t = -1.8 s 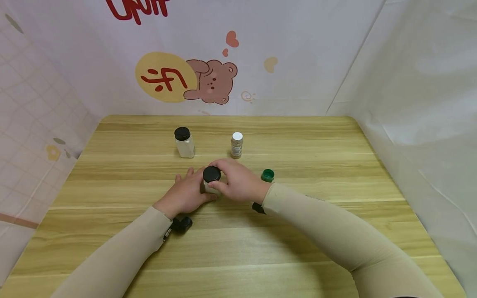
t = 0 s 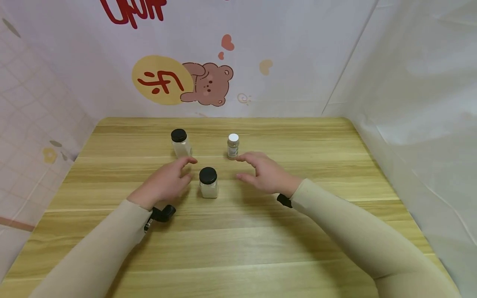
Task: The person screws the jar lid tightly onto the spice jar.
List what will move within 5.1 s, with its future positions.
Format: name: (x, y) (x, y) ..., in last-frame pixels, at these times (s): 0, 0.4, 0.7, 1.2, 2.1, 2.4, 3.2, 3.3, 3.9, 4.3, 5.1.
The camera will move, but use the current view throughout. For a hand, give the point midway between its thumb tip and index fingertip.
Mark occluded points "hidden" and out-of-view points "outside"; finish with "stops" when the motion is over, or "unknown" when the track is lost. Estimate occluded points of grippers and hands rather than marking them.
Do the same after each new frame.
green jar lid: (263, 175) (263, 175) (263, 175) (263, 175) (264, 175) (264, 176) (263, 176) (263, 176) (263, 170) (260, 162) (248, 144)
left hand: (195, 167) (200, 157) (207, 150) (218, 145) (231, 149) (233, 148) (236, 147) unknown
right hand: (237, 168) (252, 169) (260, 172) (263, 175) (265, 177) (265, 178) (264, 178) (264, 178) (263, 172) (260, 165) (247, 147)

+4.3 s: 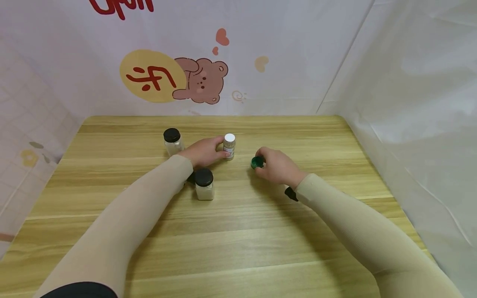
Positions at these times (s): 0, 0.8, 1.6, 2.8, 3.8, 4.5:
green jar lid: (257, 162) (245, 143) (242, 140) (241, 136) (232, 136) (229, 137)
right hand: (257, 165) (243, 147) (241, 143) (238, 139) (228, 139) (227, 141)

